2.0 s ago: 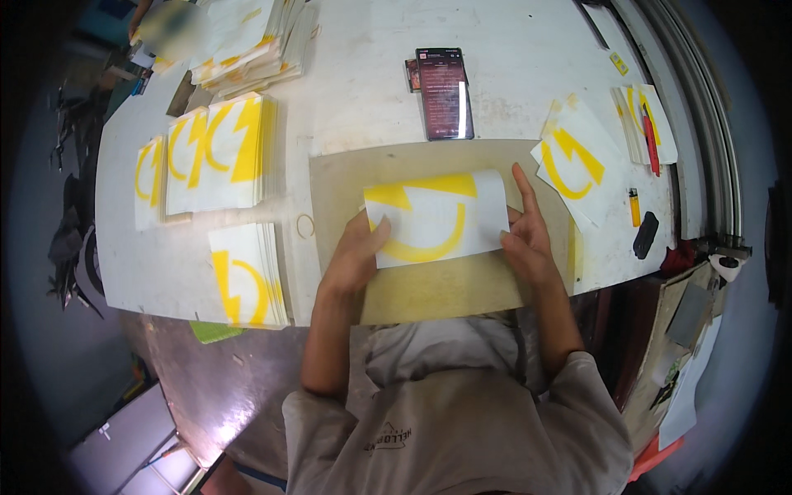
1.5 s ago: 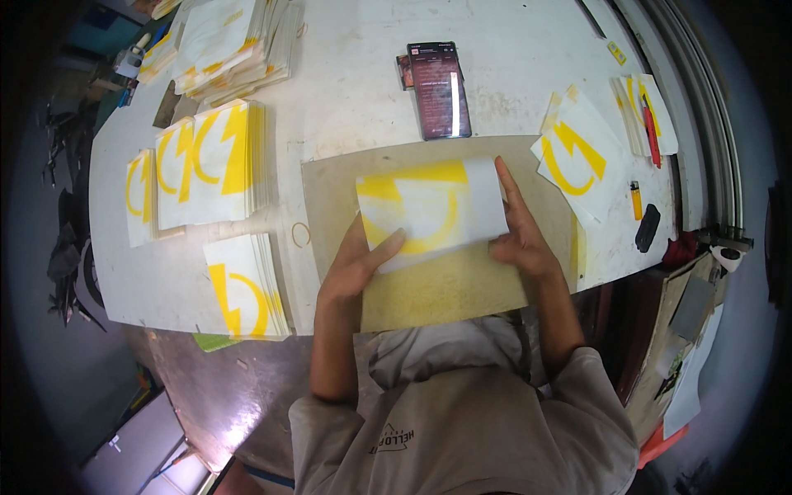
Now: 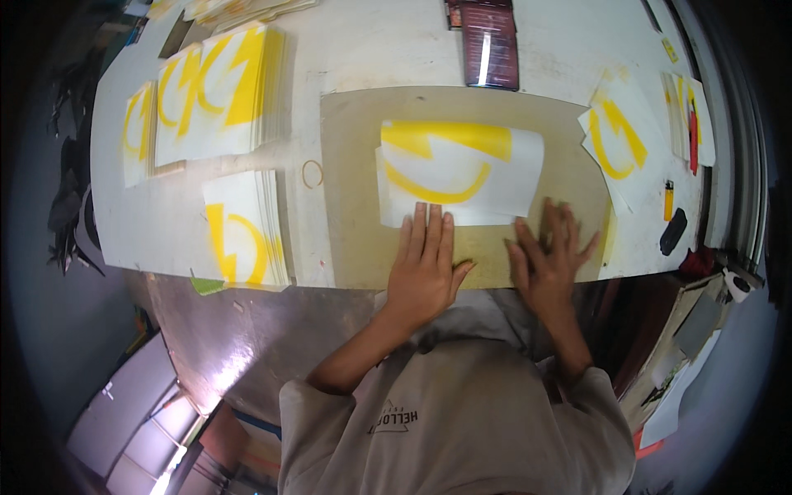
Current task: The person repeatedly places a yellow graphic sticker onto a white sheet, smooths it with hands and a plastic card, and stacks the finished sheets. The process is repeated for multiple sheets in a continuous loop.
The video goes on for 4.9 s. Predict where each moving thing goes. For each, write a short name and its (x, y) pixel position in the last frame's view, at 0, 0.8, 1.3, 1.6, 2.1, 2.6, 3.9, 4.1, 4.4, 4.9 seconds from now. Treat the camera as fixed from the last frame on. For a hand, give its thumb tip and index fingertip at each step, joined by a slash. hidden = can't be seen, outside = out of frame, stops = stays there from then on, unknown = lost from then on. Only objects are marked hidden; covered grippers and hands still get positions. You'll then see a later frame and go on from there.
white sheet with yellow logo: (458, 173) (451, 158) (452, 154) (451, 158) (457, 169) (454, 175) (449, 182) (450, 181) (448, 179) (462, 195)
left hand: (462, 260)/(448, 216) (427, 228)/(408, 160) (423, 230)/(394, 107) (436, 217)/(434, 151) (394, 198)/(387, 166) (410, 207)/(428, 177) (436, 238)/(439, 207) (421, 243)/(422, 205) (413, 246)/(413, 205) (465, 265)/(463, 227)
right hand: (510, 247)/(516, 223) (420, 164)/(411, 118) (484, 167)/(511, 118) (484, 202)/(480, 173) (505, 203)/(497, 192) (505, 213)/(487, 187) (470, 251)/(474, 217) (473, 249)/(479, 218) (440, 251)/(443, 215) (482, 241)/(488, 210)

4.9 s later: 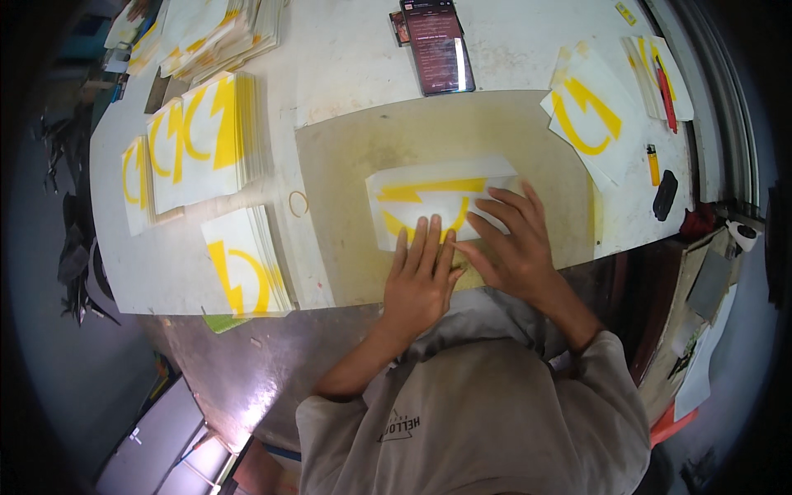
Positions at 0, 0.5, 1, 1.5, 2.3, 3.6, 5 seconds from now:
white sheet with yellow logo: (441, 202) (437, 203) (447, 201) (453, 205) (463, 212) (446, 213) (459, 185)
translucent yellow plastic card: (595, 214) (595, 214) (594, 205) (457, 231) (469, 187) (514, 235) hidden
left hand: (456, 269)/(448, 232) (440, 230)/(429, 185) (446, 237)/(409, 192) unknown
right hand: (467, 243)/(466, 211) (435, 170)/(439, 151) (590, 212)/(609, 213) (483, 248)/(487, 241) (480, 206)/(481, 184) (528, 247)/(529, 225) (501, 246)/(499, 242)

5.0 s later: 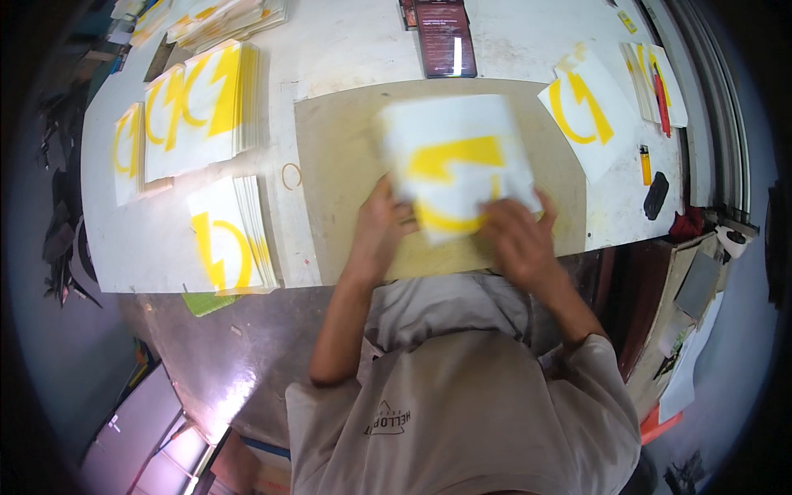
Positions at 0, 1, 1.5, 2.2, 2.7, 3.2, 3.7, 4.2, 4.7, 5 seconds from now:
white sheet with yellow logo: (455, 167) (442, 202) (443, 198) (422, 157) (418, 153) (419, 161) (435, 173) (431, 169) (435, 170) (439, 169)
left hand: (387, 194)/(405, 173) (363, 183)/(392, 187) (349, 200)/(351, 188) (407, 206)/(370, 153) (421, 216)/(428, 192) (425, 247)/(419, 204) (449, 262)/(434, 219) (409, 228)/(411, 208) (416, 226)/(394, 182) (427, 224)/(396, 179)
right hand: (494, 232)/(493, 227) (530, 209)/(488, 179) (504, 173)/(466, 166) (478, 186)/(479, 158) (479, 198)/(485, 168) (449, 242)/(447, 212) (427, 237)/(423, 210) (391, 167)/(385, 122) (399, 205)/(393, 159) (416, 199)/(408, 155)

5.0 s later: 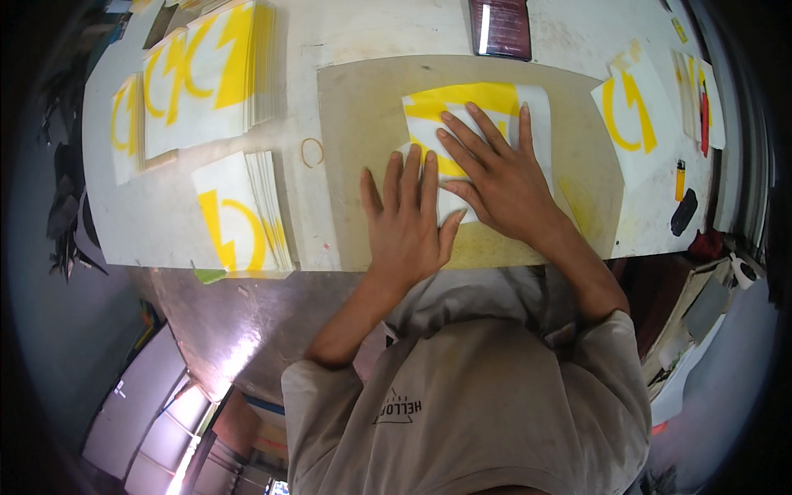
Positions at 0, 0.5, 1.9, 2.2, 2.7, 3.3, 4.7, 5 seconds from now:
white sheet with yellow logo: (476, 155) (477, 154) (472, 146) (475, 146) (476, 148) (473, 150) (483, 186) (483, 187)
left hand: (458, 211)/(428, 159) (458, 213)/(427, 155) (445, 223)/(405, 103) (448, 197)/(407, 101) (451, 190)/(431, 112) (459, 196)/(446, 121) (459, 249)/(461, 227) unknown
right hand: (448, 184)/(444, 135) (439, 148)/(433, 104) (528, 235)/(545, 195) (456, 253)/(465, 213) (515, 218)/(526, 202) (506, 203)/(517, 176) (514, 241)/(512, 227) (513, 241)/(512, 227)

